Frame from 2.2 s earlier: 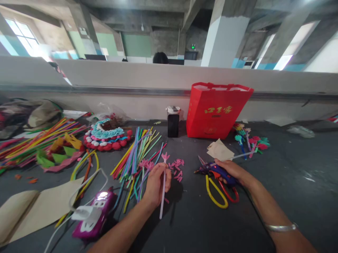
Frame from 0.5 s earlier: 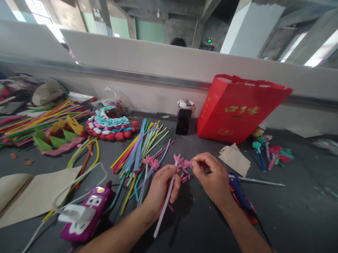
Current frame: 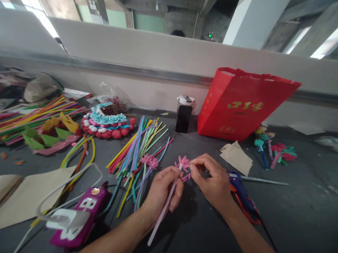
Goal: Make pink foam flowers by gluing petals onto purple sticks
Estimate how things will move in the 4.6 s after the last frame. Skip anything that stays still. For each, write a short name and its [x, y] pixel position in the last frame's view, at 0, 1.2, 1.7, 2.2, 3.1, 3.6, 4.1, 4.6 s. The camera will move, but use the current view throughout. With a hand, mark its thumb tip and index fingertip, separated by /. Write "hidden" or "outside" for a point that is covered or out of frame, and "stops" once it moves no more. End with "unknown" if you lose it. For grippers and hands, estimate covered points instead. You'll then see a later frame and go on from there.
purple stick with pink foam flower: [170, 197] [169, 199] [169, 199] [169, 199] [167, 198] [163, 191] [164, 192] [164, 193]
left hand: [179, 170]/[181, 176] [181, 172]/[182, 179] [181, 173]/[182, 179] [181, 172]/[182, 179] [179, 171]/[181, 179] [171, 163]/[173, 168] [172, 164]/[175, 171] [173, 166]/[175, 171]
right hand: [194, 165]/[193, 171] [194, 165]/[193, 171] [194, 165]/[194, 172] [193, 164]/[191, 169] [195, 165]/[194, 167] [185, 174]/[181, 175] [183, 176]/[181, 178] [192, 164]/[191, 163]

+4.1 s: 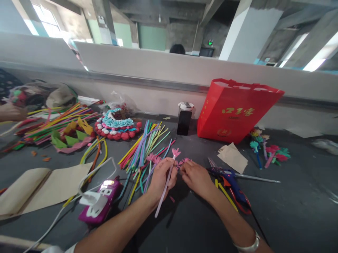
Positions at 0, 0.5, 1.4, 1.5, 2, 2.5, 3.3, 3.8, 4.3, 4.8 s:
purple stick with pink foam flower: [167, 181] [168, 182] [172, 185] stops
left hand: [174, 159]/[176, 165] [175, 160]/[176, 165] [180, 164]/[180, 170] [180, 164]/[180, 170] [181, 165]/[180, 171] [182, 166]/[181, 171] [183, 168]/[182, 172] stops
right hand: [184, 171]/[182, 174] [191, 160]/[191, 160] [189, 162]/[186, 163] [188, 163]/[185, 164] [188, 162]/[186, 162] [188, 162]/[187, 162] [189, 161]/[187, 162] [193, 159]/[192, 157] [189, 161]/[186, 160] [190, 161]/[188, 161]

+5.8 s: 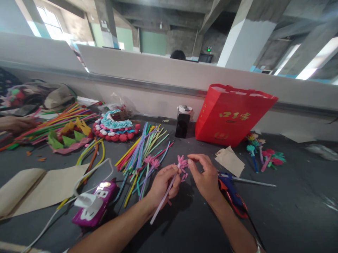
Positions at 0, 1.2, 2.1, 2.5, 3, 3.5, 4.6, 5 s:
right hand: [191, 161]/[189, 159] [191, 161]/[190, 157] [187, 164]/[185, 159] [185, 167]/[183, 161] [186, 166]/[183, 162] [184, 168]/[180, 163] [191, 166]/[189, 161] [190, 166]/[188, 161]

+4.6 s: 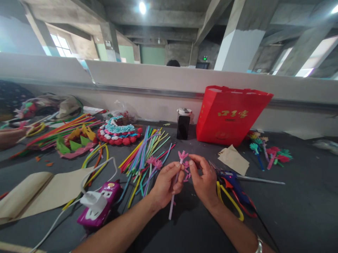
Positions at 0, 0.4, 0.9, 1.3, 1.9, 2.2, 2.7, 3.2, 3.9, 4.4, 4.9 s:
right hand: [193, 162]/[190, 157] [192, 163]/[189, 158] [191, 162]/[189, 159] [190, 162]/[188, 159] [190, 163]/[188, 159] [190, 163]/[188, 160] [189, 163]/[187, 161] [187, 164]/[185, 163] [185, 165]/[183, 164] [185, 166]/[182, 167] [185, 166]/[182, 164]

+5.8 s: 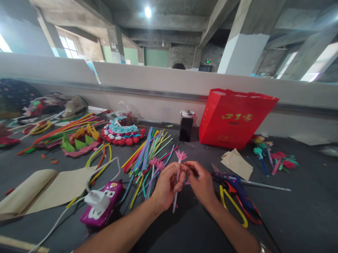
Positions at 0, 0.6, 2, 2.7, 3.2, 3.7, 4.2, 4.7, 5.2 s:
purple stick with pink foam flower: [177, 182] [178, 183] [180, 186] [181, 187] [181, 185] stops
left hand: [180, 165]/[186, 170] [181, 166]/[183, 172] [180, 171]/[177, 180] [183, 175]/[178, 183] [185, 172]/[180, 183] [181, 167]/[180, 178] [182, 166]/[182, 171] stops
right hand: [187, 167]/[184, 166] [195, 165]/[192, 160] [191, 167]/[188, 164] [185, 170]/[181, 169] [186, 170]/[183, 170] [194, 167]/[192, 161] stops

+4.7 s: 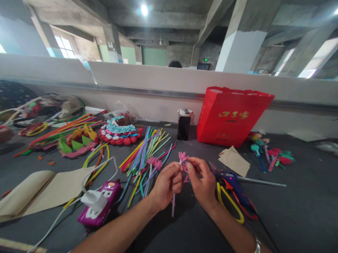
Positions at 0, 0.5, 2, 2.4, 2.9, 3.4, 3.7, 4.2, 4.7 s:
left hand: [180, 165]/[180, 171] [181, 165]/[179, 171] [182, 165]/[183, 169] [183, 167]/[183, 169] [183, 168]/[182, 170] [183, 168]/[183, 170] [184, 169]/[184, 171] stops
right hand: [190, 165]/[188, 161] [189, 165]/[188, 161] [196, 164]/[195, 156] [197, 170]/[194, 159] [196, 170]/[191, 161] [195, 171]/[190, 161] [194, 171]/[191, 160] [192, 171]/[191, 159] [189, 171]/[190, 158]

